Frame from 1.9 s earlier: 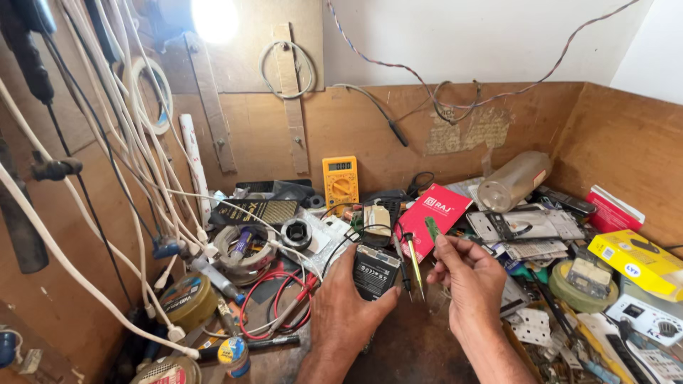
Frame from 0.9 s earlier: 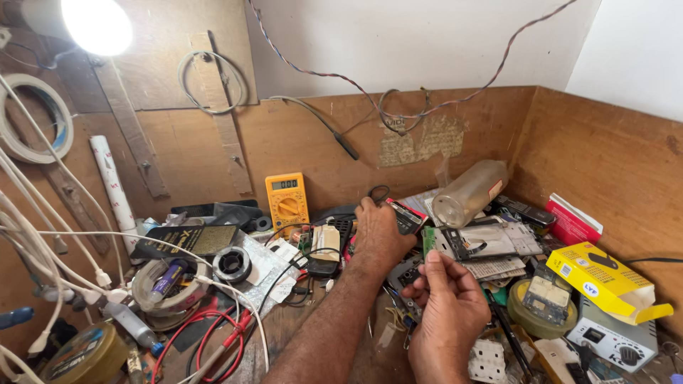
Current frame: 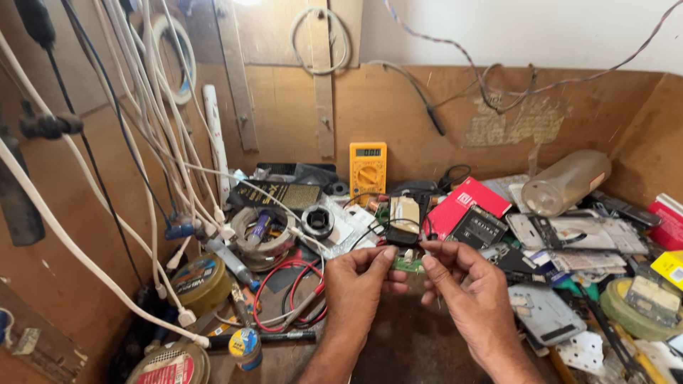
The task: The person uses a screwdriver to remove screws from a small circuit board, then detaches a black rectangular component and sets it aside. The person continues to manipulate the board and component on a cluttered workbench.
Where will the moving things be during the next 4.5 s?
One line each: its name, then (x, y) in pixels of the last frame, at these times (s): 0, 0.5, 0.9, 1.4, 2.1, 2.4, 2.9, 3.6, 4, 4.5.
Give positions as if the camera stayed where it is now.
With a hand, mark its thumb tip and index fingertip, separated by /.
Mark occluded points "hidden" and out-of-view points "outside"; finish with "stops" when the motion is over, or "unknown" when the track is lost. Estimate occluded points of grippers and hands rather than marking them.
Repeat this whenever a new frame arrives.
small green circuit board: (409, 263) (404, 267) (410, 269) (383, 261) (399, 269) stops
left hand: (390, 250)/(397, 252) (384, 256)/(392, 259) (394, 264)/(400, 262) (387, 267)/(385, 263) (384, 258)/(387, 246) (383, 262)/(387, 254) (383, 262)/(388, 254) unknown
right hand: (429, 262)/(422, 252) (422, 269)/(417, 255) (428, 267)/(420, 256) (402, 285)/(399, 273) (415, 278)/(411, 273) (421, 274)/(415, 266) stops

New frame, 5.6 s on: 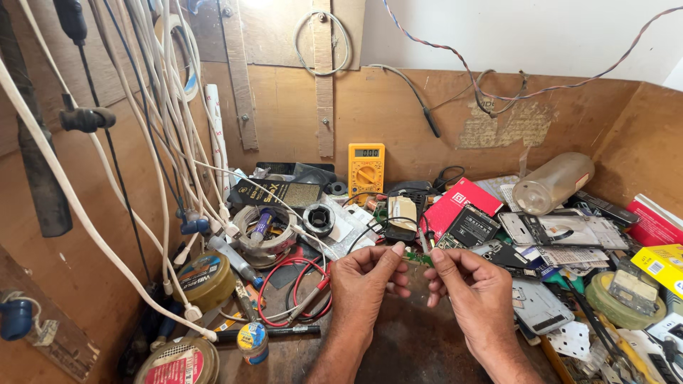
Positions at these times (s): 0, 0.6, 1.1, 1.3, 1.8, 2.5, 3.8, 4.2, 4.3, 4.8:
left hand: (397, 247)/(402, 255) (398, 248)/(404, 244) (398, 251)/(402, 240) (398, 252)/(400, 239) (395, 252)/(397, 234) (393, 248)/(397, 237) (400, 261)/(397, 237) stops
right hand: (438, 257)/(429, 259) (437, 257)/(429, 250) (434, 260)/(428, 248) (432, 260)/(428, 244) (427, 265)/(428, 243) (428, 265)/(427, 244) (421, 268)/(420, 250) stops

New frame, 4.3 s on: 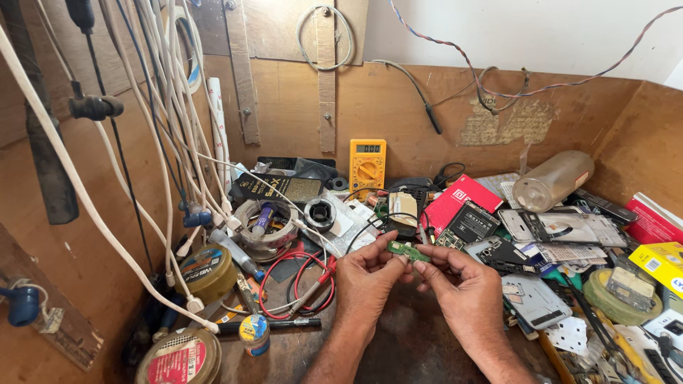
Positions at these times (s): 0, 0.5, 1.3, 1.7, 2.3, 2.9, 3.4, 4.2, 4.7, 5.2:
left hand: (404, 258)/(397, 233) (403, 256)/(397, 233) (398, 245)/(401, 258) (397, 245)/(400, 257) (393, 243)/(400, 245) (392, 246)/(395, 233) (391, 247)/(394, 232) (391, 248)/(396, 236) (396, 257)/(399, 243) (393, 255)/(398, 241)
right hand: (421, 266)/(420, 248) (424, 264)/(423, 246) (436, 252)/(422, 267) (440, 251)/(423, 263) (435, 257)/(423, 246) (432, 261)/(425, 242) (431, 260)/(423, 244) (424, 265)/(425, 248) stops

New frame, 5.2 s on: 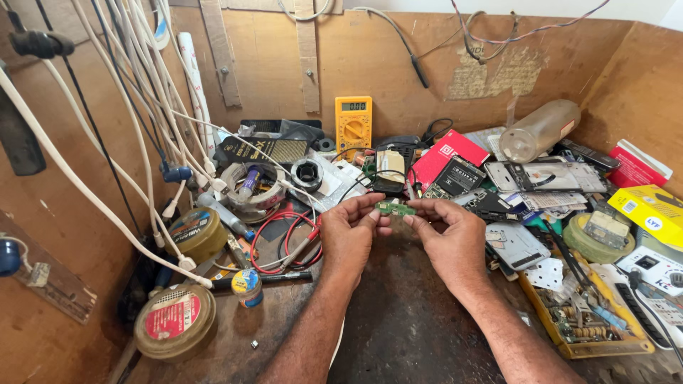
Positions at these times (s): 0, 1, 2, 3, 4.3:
small green circuit board: (395, 209) (396, 208) (393, 212) (386, 249) (386, 249)
left hand: (377, 210)/(382, 196) (378, 212)/(382, 196) (369, 208)/(373, 192) (354, 193)/(356, 182) (386, 212)/(374, 205)

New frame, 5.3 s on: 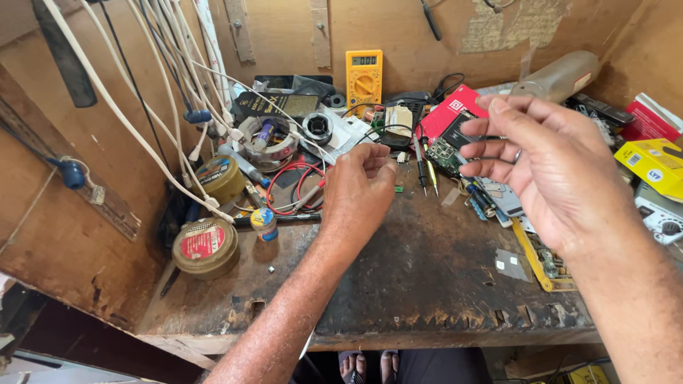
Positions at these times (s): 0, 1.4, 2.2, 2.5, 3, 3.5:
left hand: (389, 164)/(384, 153) (355, 210)/(343, 204) (352, 201)/(333, 190) (352, 205)/(335, 187) (365, 191)/(363, 183) (387, 197)/(371, 184)
right hand: (501, 106)/(479, 106) (413, 190)/(406, 191) (393, 209)/(388, 215) (393, 208)/(388, 209) (398, 205)/(391, 208) (403, 202)/(398, 204)

